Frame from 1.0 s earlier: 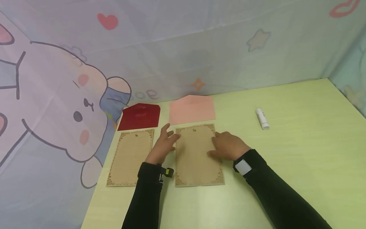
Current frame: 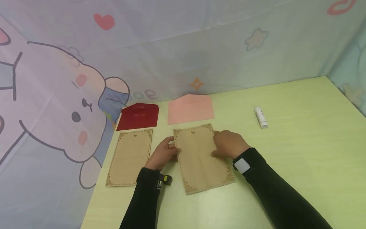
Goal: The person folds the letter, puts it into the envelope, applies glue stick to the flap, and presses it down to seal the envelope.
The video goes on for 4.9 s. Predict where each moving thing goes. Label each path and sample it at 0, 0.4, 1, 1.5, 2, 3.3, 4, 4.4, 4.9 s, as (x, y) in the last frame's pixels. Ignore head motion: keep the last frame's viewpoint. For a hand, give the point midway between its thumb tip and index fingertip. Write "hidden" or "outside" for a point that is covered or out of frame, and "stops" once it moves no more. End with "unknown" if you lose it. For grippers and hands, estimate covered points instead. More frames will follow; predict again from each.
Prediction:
tan letter paper with ornate border: (202, 158) (201, 150) (215, 142) (213, 144) (212, 143) (213, 143) (212, 144) (212, 142) (213, 144)
left hand: (183, 141) (183, 135) (198, 136) (197, 139) (196, 139) (197, 140) (197, 140) (196, 139) (194, 139)
right hand: (216, 146) (217, 132) (228, 129) (232, 134) (228, 135) (233, 135) (232, 137) (232, 134) (235, 134)

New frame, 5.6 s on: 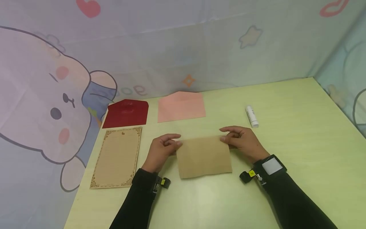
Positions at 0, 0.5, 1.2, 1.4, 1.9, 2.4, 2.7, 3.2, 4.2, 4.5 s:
left hand: (186, 139) (186, 140) (193, 141) (193, 141) (189, 141) (190, 140) (191, 140) (192, 141) (189, 140) (192, 140)
right hand: (223, 134) (223, 136) (198, 141) (197, 142) (214, 142) (210, 136) (200, 141) (196, 143) (206, 141) (200, 142)

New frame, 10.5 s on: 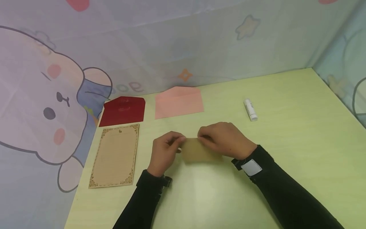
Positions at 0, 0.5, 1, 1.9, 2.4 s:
tan letter paper with ornate border: (201, 150) (198, 145) (202, 152) (198, 148) (208, 145)
left hand: (191, 137) (187, 134) (192, 137) (188, 135) (187, 122)
right hand: (205, 138) (212, 134) (206, 139) (207, 134) (216, 139)

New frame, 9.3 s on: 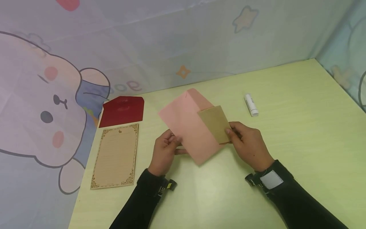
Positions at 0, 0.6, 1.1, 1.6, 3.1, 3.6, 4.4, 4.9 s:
pink envelope: (193, 126) (195, 127) (195, 127) (197, 128) (200, 129) (201, 129) (191, 126) (192, 124)
left hand: (188, 132) (190, 133) (191, 133) (192, 134) (195, 135) (195, 136) (190, 134) (189, 133)
right hand: (227, 129) (223, 130) (226, 126) (224, 131) (220, 131) (219, 131) (225, 127) (216, 133)

